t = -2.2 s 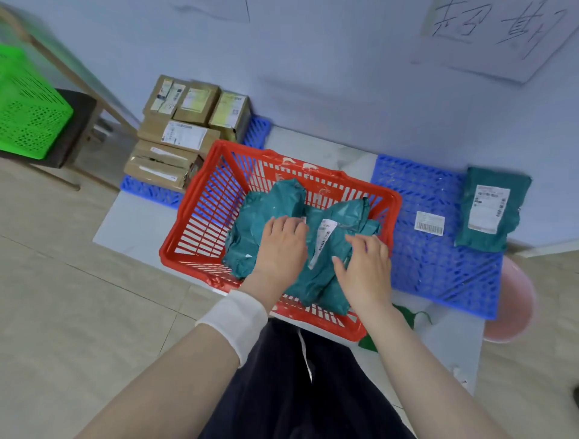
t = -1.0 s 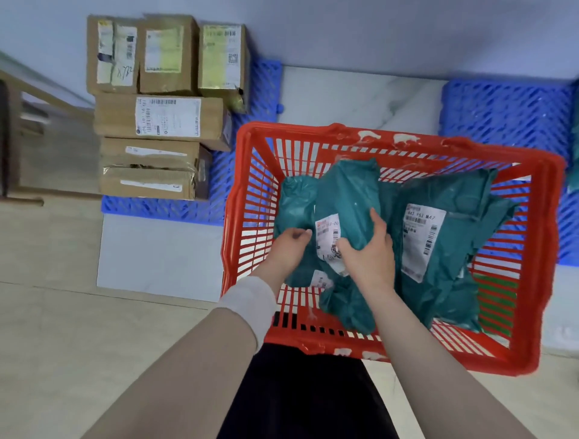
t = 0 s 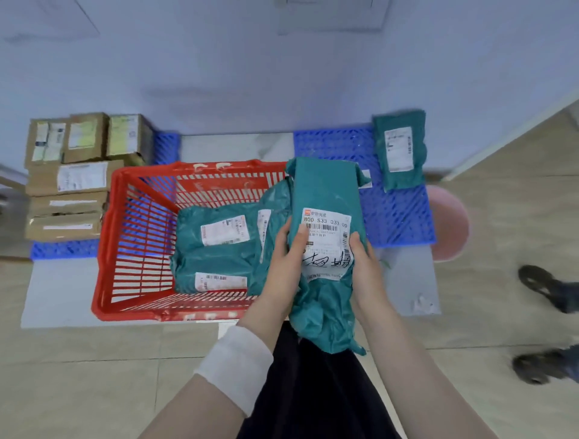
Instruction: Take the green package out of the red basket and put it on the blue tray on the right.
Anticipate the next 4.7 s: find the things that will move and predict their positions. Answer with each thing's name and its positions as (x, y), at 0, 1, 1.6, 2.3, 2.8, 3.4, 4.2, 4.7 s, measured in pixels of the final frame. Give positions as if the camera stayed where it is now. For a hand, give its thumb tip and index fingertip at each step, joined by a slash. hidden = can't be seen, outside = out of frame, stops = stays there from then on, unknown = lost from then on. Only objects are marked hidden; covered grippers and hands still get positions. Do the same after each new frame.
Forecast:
green package with handwritten label: (326, 246) (393, 172) (367, 160) (375, 145) (369, 142) stops
wide green package: (270, 231) (270, 231) (270, 231) (270, 231) (270, 231) (270, 231) (270, 227) (236, 232)
left hand: (308, 226)/(297, 215) (394, 153)/(385, 155) (363, 148)/(358, 145) (373, 155)/(359, 144) (320, 204)/(316, 187) (250, 234)/(247, 219) (225, 245)/(227, 232) (211, 214)/(214, 220)
right hand: (348, 231)/(342, 223) (416, 150)/(415, 148) (381, 148)/(383, 146) (395, 159)/(408, 144) (348, 206)/(360, 183) (270, 241)/(289, 224) (267, 242)/(285, 232) (252, 224)/(248, 223)

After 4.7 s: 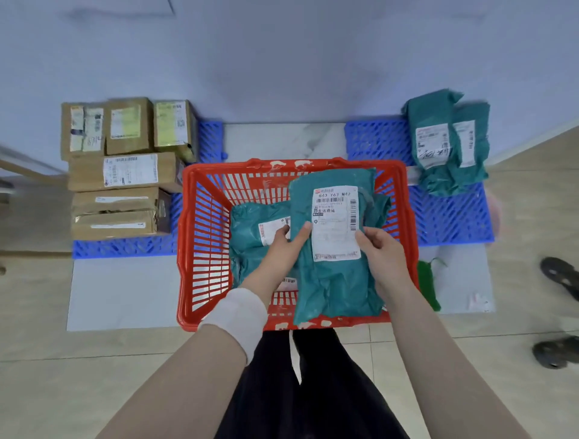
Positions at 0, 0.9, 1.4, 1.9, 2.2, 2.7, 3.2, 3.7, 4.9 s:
wide green package: (335, 240) (509, 197) (505, 140) (477, 136) (485, 135) (476, 139) (481, 135) stops
flat green package: (380, 213) (380, 213) (380, 213) (380, 213) (380, 213) (380, 213) (380, 213) (380, 213) (354, 236)
left hand: (312, 221)/(301, 224) (502, 202)/(478, 197) (497, 146)/(474, 138) (471, 142)/(459, 132) (472, 142)/(463, 129) (455, 154)/(447, 139) (483, 157)/(475, 141) (411, 224)/(405, 209) (304, 247)/(303, 234)
right hand: (356, 231)/(353, 231) (526, 204)/(513, 202) (518, 141)/(509, 142) (483, 145)/(480, 147) (486, 143)/(504, 126) (466, 136)/(474, 114) (492, 154)/(498, 132) (430, 226)/(433, 204) (363, 239)/(365, 239)

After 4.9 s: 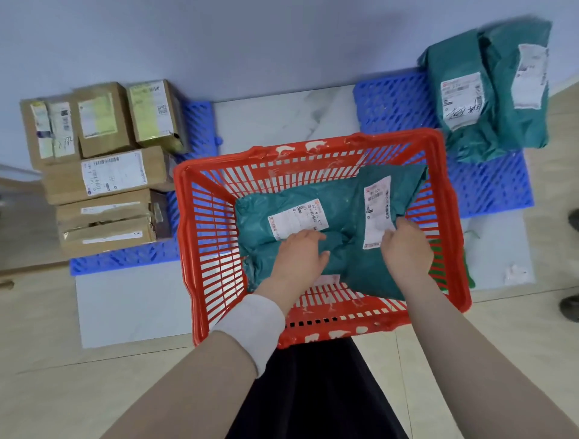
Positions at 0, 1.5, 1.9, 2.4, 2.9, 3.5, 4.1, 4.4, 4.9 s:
flat green package: (385, 226) (513, 148) (431, 105) (404, 110) (433, 93) (426, 97) stops
long green package: (294, 262) (294, 262) (294, 262) (294, 262) (294, 262) (294, 262) (294, 262) (294, 262) (309, 261)
left hand: (328, 247)/(324, 229) (508, 143)/(485, 146) (426, 103)/(408, 105) (411, 102)/(397, 105) (470, 90)/(461, 81) (407, 216)/(403, 194) (301, 287)/(294, 260) (289, 284)/(285, 255) (299, 276)/(294, 238)
right hand: (395, 228)/(397, 228) (575, 131)/(560, 135) (470, 79)/(465, 91) (446, 80)/(447, 93) (504, 92)/(500, 93) (428, 232)/(436, 209) (355, 283)/(369, 250) (331, 276)/(346, 242) (321, 267)/(326, 239)

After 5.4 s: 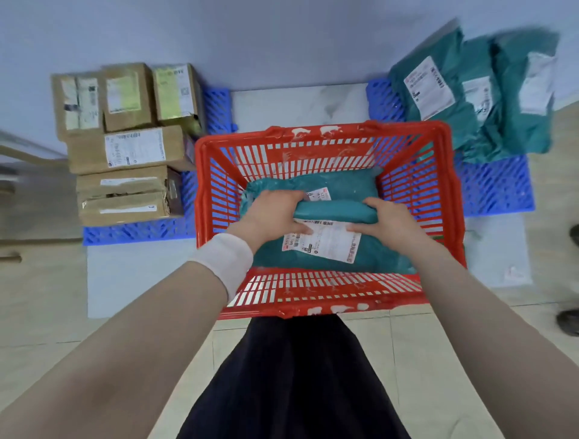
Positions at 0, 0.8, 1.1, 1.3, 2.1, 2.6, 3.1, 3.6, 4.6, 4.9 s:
long green package: (326, 237) (430, 209) (507, 163) (538, 129) (480, 92) (495, 83) stops
oblong green package: (317, 190) (317, 190) (317, 190) (317, 190) (317, 190) (317, 190) (317, 190) (317, 190) (316, 202) (316, 202)
left hand: (313, 225)/(309, 198) (449, 210)/(425, 195) (527, 156)/(496, 133) (538, 114)/(493, 100) (488, 95)/(466, 88) (498, 90)/(478, 79) (469, 139)/(464, 118) (365, 193)/(360, 170) (293, 192)/(255, 200) (284, 191)/(273, 202)
right hand: (345, 225)/(358, 208) (484, 216)/(473, 216) (562, 159)/(554, 149) outside (501, 82)/(520, 70) (528, 80)/(551, 64) (509, 120)/(532, 96) (387, 193)/(404, 167) (337, 197)/(365, 194) (344, 189)/(364, 193)

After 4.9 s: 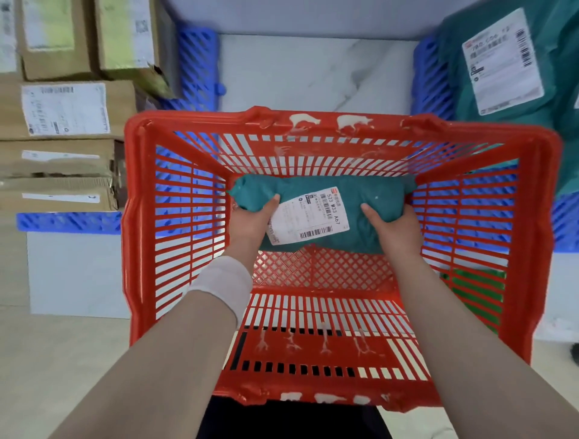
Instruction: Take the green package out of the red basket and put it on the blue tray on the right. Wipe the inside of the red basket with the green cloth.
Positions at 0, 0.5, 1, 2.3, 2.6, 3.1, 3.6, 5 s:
oblong green package: (318, 215) (340, 256) outside (572, 217) (542, 210) (577, 224) stops
green cloth: (478, 297) (478, 297) (478, 297) (478, 297) (478, 297) (478, 297) (478, 297) outside
left hand: (277, 194)/(261, 205) (254, 220)/(232, 212) (482, 327)/(409, 290) (518, 201)/(478, 200) (491, 184)/(460, 183) (517, 230)/(471, 225) (489, 333)/(458, 315) outside
right hand: (361, 202)/(386, 206) (447, 250)/(456, 242) outside outside outside outside (548, 346)/(565, 324) outside

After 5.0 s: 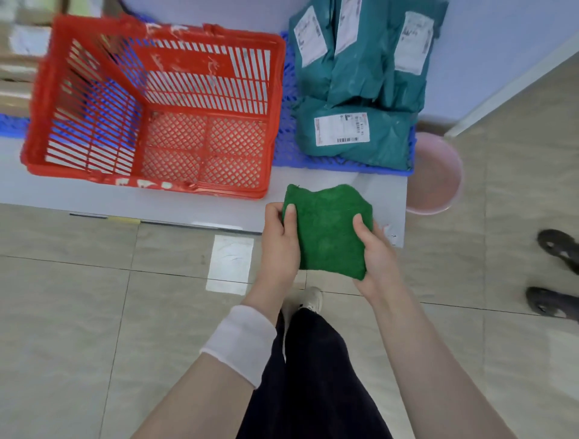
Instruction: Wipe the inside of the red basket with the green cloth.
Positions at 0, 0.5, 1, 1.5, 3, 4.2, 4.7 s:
green cloth: (328, 229) (186, 166) (188, 99) outside (169, 36) (157, 9) (178, 38)
left hand: (291, 205)/(294, 213) (140, 137)/(137, 147) (149, 81)/(145, 84) (94, 11)/(101, 18) (113, 7)/(117, 24) stops
right hand: (354, 214)/(344, 207) (209, 140)/(180, 141) (210, 67)/(165, 67) outside (146, 35)/(160, 20) outside (158, 8)/(174, 15)

